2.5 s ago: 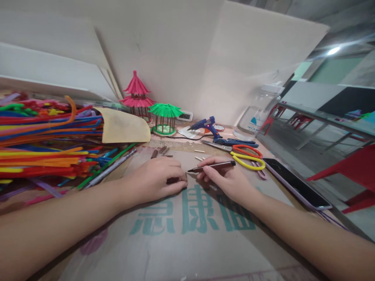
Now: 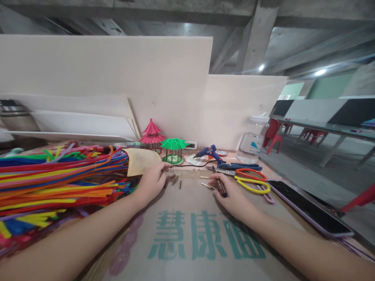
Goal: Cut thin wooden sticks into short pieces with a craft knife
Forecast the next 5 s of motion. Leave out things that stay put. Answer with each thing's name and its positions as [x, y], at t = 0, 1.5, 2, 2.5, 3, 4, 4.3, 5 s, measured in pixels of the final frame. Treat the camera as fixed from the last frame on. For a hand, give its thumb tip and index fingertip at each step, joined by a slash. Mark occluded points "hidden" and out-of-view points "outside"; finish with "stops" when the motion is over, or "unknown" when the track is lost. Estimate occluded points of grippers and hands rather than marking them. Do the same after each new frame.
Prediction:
brown marker pen: [220, 183] [215, 188] [209, 205] [209, 199] [211, 197] [210, 197] [220, 192] [226, 188]
short pale wooden stick piece: [204, 185] [205, 189] [198, 202] [199, 204] [199, 206] [199, 208] stops
left hand: [164, 172]/[170, 169] [191, 202]/[198, 204] [191, 204]/[194, 207] [194, 206]/[196, 205] [196, 209]/[200, 208] [195, 209]/[201, 212] [196, 209]/[202, 210] [196, 208]/[201, 209]
right hand: [215, 191]/[210, 180] [213, 198]/[206, 189] [213, 220]/[200, 211] [213, 212]/[200, 204] [212, 210]/[202, 201] [211, 209]/[200, 199] [211, 196]/[207, 198] [214, 186]/[217, 191]

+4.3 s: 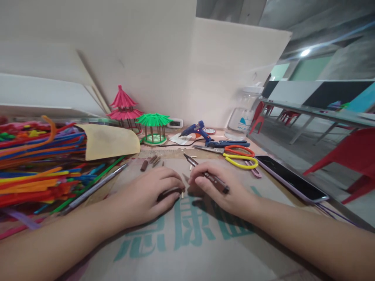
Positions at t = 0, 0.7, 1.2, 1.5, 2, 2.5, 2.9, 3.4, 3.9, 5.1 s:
brown marker pen: [206, 173] [213, 168] [210, 171] [210, 173] [207, 173] stops
left hand: [178, 194]/[185, 194] [178, 192]/[184, 192] [175, 185]/[180, 187] [172, 186]/[178, 188] [175, 193]/[184, 198] [175, 194]/[185, 197] [175, 194]/[184, 197] [174, 193]/[184, 197] [175, 193]/[184, 197] [185, 197]/[187, 176]
right hand: [195, 178]/[191, 181] [199, 166]/[203, 172] [195, 171]/[199, 177] [193, 175]/[198, 178] [195, 173]/[200, 177] [195, 175]/[200, 177] [193, 174]/[199, 177] [193, 177]/[199, 178] stops

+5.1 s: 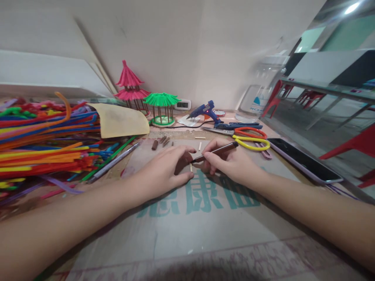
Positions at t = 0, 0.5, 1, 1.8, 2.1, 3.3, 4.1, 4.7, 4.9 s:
left hand: [194, 172]/[195, 154] [192, 168]/[194, 156] [183, 161]/[193, 159] [185, 162]/[194, 161] [185, 163]/[194, 163] [185, 164]/[194, 163] [186, 167]/[194, 158] [188, 173]/[195, 158] [190, 174]/[196, 158]

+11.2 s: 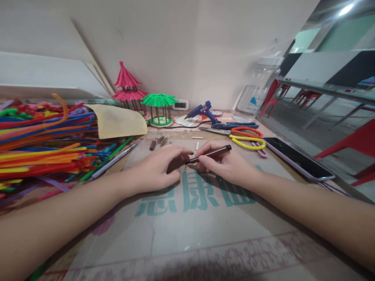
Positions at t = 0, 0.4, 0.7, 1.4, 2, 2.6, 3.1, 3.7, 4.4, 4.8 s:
brown marker pen: [209, 155] [209, 154] [210, 155] [204, 172] [210, 165] [210, 157] [211, 157] [211, 159] [211, 149] [210, 154]
left hand: [178, 172]/[194, 157] [183, 170]/[194, 158] [185, 173]/[195, 158] [188, 171]/[194, 148] [185, 170]/[192, 147] [187, 170]/[188, 163] [184, 163]/[190, 168] [184, 163]/[189, 167] stops
right hand: [197, 159]/[198, 160] [198, 159]/[198, 160] [199, 158]/[198, 160] [199, 179]/[188, 181] [199, 171]/[190, 170] [198, 158]/[202, 161] [199, 159]/[204, 162] [198, 161]/[203, 163] [197, 148]/[193, 151] [195, 156]/[196, 156]

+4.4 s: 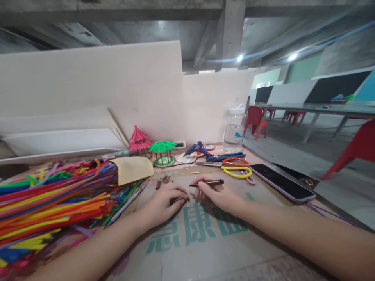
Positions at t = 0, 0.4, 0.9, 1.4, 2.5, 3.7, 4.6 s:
brown marker pen: [207, 183] [206, 188] [212, 185] [230, 176] [207, 190] stops
left hand: [186, 199]/[191, 203] [185, 200]/[190, 203] [180, 204]/[184, 205] [184, 209]/[190, 197] stops
right hand: [195, 185]/[193, 187] [195, 192]/[196, 191] [199, 188]/[201, 187] [213, 179]/[207, 176] [196, 194]/[203, 194] [195, 198]/[202, 197] [197, 196]/[203, 196]

